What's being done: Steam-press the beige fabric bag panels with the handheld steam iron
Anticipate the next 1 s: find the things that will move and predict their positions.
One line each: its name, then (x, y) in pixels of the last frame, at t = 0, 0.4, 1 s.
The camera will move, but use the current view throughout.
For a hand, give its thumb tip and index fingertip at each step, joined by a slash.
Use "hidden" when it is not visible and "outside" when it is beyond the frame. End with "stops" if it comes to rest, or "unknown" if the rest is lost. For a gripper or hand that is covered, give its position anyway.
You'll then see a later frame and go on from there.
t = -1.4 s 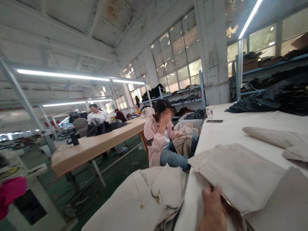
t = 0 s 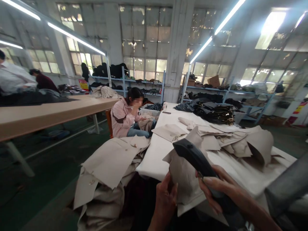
black handheld steam iron: (200, 166) (208, 218) (274, 230)
beige fabric bag panel with gold clasp: (185, 176) (197, 229) (195, 227)
left hand: (177, 183)/(178, 170) (179, 224)/(178, 197) (166, 220)/(158, 197)
right hand: (205, 176)/(199, 175) outside outside

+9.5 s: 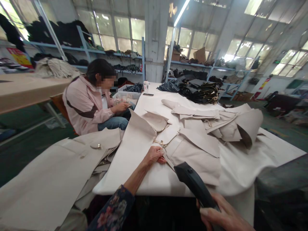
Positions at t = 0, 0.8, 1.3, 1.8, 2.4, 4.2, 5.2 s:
black handheld steam iron: (193, 183) (192, 171) (197, 162) (201, 162) (199, 152) (251, 178) outside
beige fabric bag panel with gold clasp: (193, 156) (192, 155) (189, 159) (191, 163) (190, 168) (205, 168) (204, 195)
left hand: (166, 153)/(166, 154) (166, 155)/(165, 155) (167, 164)/(165, 168) (177, 144)/(178, 143) (176, 142)/(179, 143) (199, 160)/(200, 158) (189, 200)/(204, 204)
right hand: (201, 206)/(199, 206) (194, 183)/(193, 185) (196, 169)/(195, 173) (204, 172)/(204, 177) (196, 150)/(197, 156) (254, 196)/(249, 193) outside

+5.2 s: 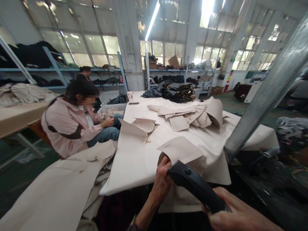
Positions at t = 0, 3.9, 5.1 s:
black handheld steam iron: (193, 184) (199, 194) (169, 171)
beige fabric bag panel with gold clasp: (183, 160) (164, 157) (165, 152)
left hand: (174, 167)/(184, 166) (160, 176)/(167, 164) (137, 162)/(142, 159)
right hand: (212, 221)/(205, 211) (211, 221)/(209, 221) (173, 183)/(173, 185)

